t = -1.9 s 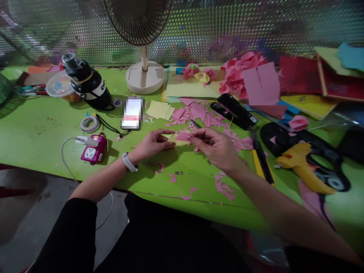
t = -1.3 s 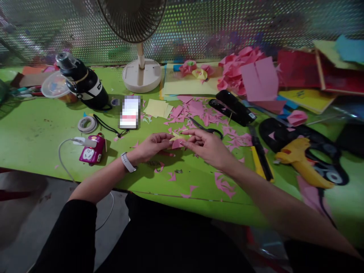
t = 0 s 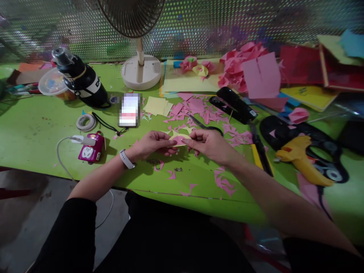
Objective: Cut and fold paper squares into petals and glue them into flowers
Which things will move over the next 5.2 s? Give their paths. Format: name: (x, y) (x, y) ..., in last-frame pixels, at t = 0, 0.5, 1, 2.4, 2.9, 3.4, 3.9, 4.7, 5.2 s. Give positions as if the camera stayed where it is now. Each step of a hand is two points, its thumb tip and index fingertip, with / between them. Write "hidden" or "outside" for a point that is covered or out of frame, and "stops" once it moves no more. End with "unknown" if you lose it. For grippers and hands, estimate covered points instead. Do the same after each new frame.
folded yellow and pink paper petals: (179, 140) (179, 140) (179, 140) (177, 135) (175, 131) (176, 134) (174, 135) (165, 122) (174, 146)
black stapler: (234, 105) (234, 105) (234, 105) (234, 105) (234, 105) (234, 105) (234, 105) (207, 140) (192, 156)
left hand: (178, 144)/(175, 146) (178, 144)/(176, 146) (178, 143)/(176, 145) (173, 137)/(169, 139) (170, 135)/(168, 136) (171, 137)/(169, 138) (171, 138)/(168, 140) (162, 126)/(159, 128) (175, 147)/(171, 150)
right hand: (181, 141)/(188, 147) (181, 142)/(188, 148) (181, 141)/(189, 148) (213, 116)/(213, 115) (224, 117)/(230, 117) (198, 105)/(196, 107) unknown

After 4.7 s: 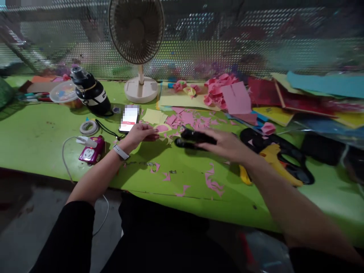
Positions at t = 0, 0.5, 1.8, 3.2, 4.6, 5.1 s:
folded yellow and pink paper petals: (162, 129) (170, 150) (171, 153) (171, 153) hidden hidden
black stapler: (196, 140) (185, 153) (186, 154) (185, 155) (200, 145) hidden
left hand: (159, 132)/(157, 134) (171, 151)/(168, 153) (174, 153)/(167, 154) (173, 153)/(166, 153) (214, 156)/(202, 149) (209, 149)/(205, 144)
right hand: (199, 142)/(192, 134) (191, 157)/(182, 148) (169, 133)/(165, 131) (168, 133)/(165, 137) unknown

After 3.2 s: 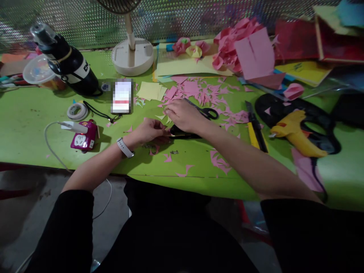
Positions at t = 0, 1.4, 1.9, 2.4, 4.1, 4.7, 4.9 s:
folded yellow and pink paper petals: (169, 133) hidden hidden hidden (172, 116) stops
black stapler: (185, 133) (202, 124) hidden hidden (213, 86) (217, 85) (217, 85)
left hand: (172, 132)/(164, 133) (221, 131)/(205, 125) (215, 122)/(209, 119) (199, 101)/(204, 96) (167, 117)/(167, 119) stops

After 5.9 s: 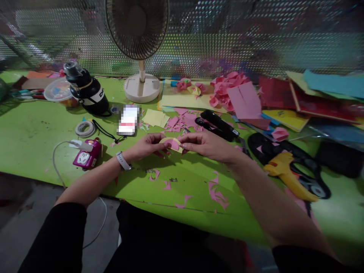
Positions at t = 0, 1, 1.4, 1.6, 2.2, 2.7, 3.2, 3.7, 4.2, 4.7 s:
folded yellow and pink paper petals: (173, 145) (171, 143) (171, 144) (171, 143) (172, 146) (174, 151) (171, 153) (170, 139) (172, 140) (170, 136)
left hand: (171, 145)/(170, 145) (170, 143)/(172, 143) (169, 143)/(172, 142) (169, 143)/(171, 142) (172, 146)/(176, 142) (175, 161)/(182, 140) (175, 159)/(177, 141) (173, 150)/(171, 130) (167, 141)/(177, 133) (166, 137)/(169, 130)
right hand: (180, 147)/(175, 146) (176, 147)/(172, 148) (175, 147)/(172, 148) (176, 147)/(172, 148) (171, 150)/(167, 148) (173, 154)/(169, 151) (176, 152)/(175, 154) (174, 143)/(174, 145) (175, 141)/(176, 141) (176, 140)/(176, 129)

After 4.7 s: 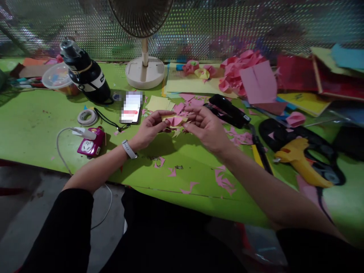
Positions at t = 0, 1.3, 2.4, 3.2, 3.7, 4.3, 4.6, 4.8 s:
folded yellow and pink paper petals: (176, 121) (178, 129) (175, 126) (176, 125) stops
left hand: (171, 123)/(174, 115) (175, 128)/(179, 122) (175, 126)/(176, 114) (173, 128)/(177, 122) (166, 115)/(169, 107) (169, 119)/(173, 115) stops
right hand: (182, 126)/(182, 114) (180, 129)/(178, 127) (179, 129)/(172, 126) (180, 126)/(173, 122) (184, 123)/(177, 120) stops

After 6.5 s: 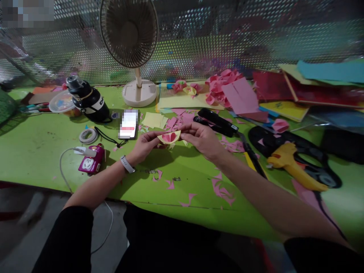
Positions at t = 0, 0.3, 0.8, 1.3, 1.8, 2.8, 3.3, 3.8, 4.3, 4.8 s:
left hand: (164, 138)/(167, 134) (166, 141)/(169, 136) (165, 142)/(171, 137) (162, 144)/(171, 137) (165, 144)/(170, 139) (167, 144)/(174, 132) (167, 142)/(169, 136) (166, 141)/(167, 137) (165, 141)/(168, 137) (168, 140)/(167, 143)
right hand: (178, 136)/(176, 132) (177, 141)/(169, 137) (176, 141)/(168, 140) (178, 140)/(167, 139) (174, 143)/(166, 143) unknown

